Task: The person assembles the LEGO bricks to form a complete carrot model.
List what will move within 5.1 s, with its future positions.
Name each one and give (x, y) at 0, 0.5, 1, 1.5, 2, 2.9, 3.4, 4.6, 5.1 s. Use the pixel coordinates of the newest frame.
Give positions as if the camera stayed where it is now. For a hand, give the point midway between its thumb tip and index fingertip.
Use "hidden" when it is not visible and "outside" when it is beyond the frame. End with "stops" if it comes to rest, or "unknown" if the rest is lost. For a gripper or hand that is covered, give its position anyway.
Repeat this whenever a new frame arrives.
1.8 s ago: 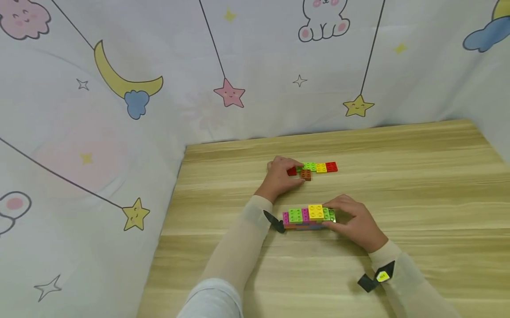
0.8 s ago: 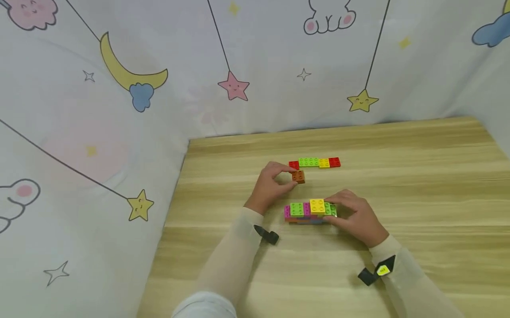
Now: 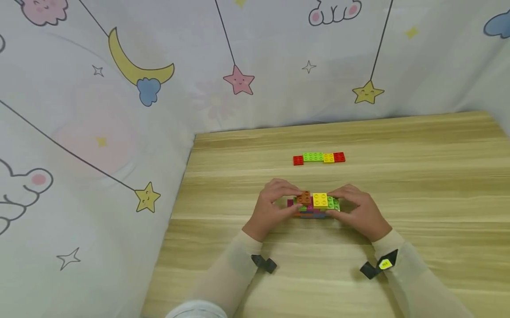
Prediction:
right hand: (320, 205) (320, 205) (321, 205) (320, 205) (320, 205) (320, 205) (320, 204) (333, 158) (332, 158)

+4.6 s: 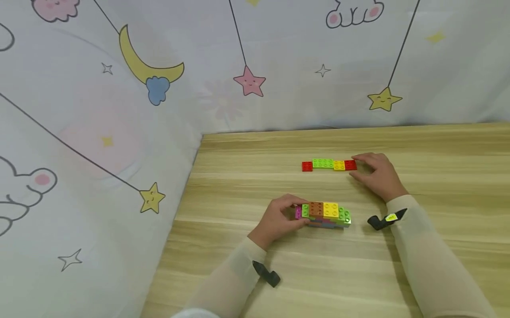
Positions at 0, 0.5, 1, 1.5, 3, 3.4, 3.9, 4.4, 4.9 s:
red square LEGO brick: (351, 165) (350, 166) (351, 167) (353, 174) (336, 206) stops
right hand: (344, 166) (343, 166) (345, 168) (346, 176) (330, 208) (329, 208) (328, 207) (327, 210) (325, 210)

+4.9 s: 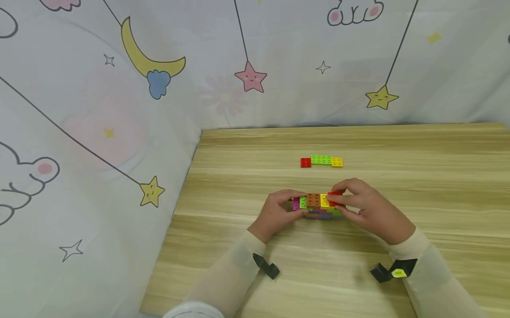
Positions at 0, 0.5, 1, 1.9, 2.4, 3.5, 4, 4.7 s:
yellow square LEGO brick: (337, 162) (337, 162) (337, 162) (337, 162) (337, 162) (354, 175) (344, 197) (344, 198)
right hand: (323, 204) (325, 204) (325, 205) (349, 174) (333, 163) (346, 176) (338, 200) (337, 202)

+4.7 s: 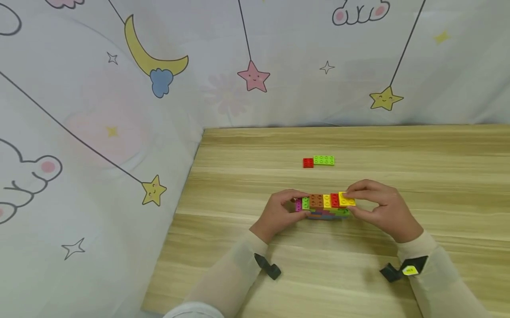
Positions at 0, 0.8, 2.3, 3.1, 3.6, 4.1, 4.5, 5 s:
red square LEGO brick: (308, 163) (308, 163) (309, 163) (305, 192) (312, 199) stops
left hand: (306, 204) (306, 204) (303, 163) (298, 193) (305, 202) stops
right hand: (340, 204) (343, 200) (333, 209) stops

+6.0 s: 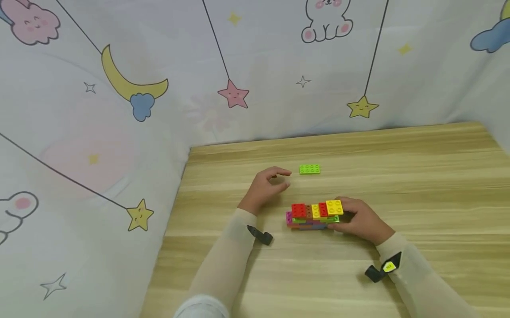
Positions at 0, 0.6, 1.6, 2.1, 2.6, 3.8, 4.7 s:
lime green square LEGO brick: (304, 169) (305, 169) (286, 181) (285, 209) (288, 210) stops
left hand: (285, 178) (299, 171) (282, 182) (279, 210) (283, 214) (286, 208) (290, 220)
right hand: (320, 218) (320, 219) (318, 220) (318, 218) (318, 218) (319, 218) (324, 179)

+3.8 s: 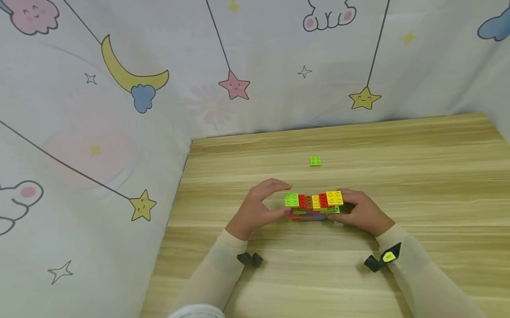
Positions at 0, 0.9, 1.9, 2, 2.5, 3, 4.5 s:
lime green square LEGO brick: (316, 162) (316, 162) (325, 155) (329, 157) (309, 199) (309, 198) (313, 198)
left hand: (287, 199) (292, 210) stops
right hand: (320, 209) (325, 171) (318, 157) (322, 161) (303, 202) (304, 204) (320, 191)

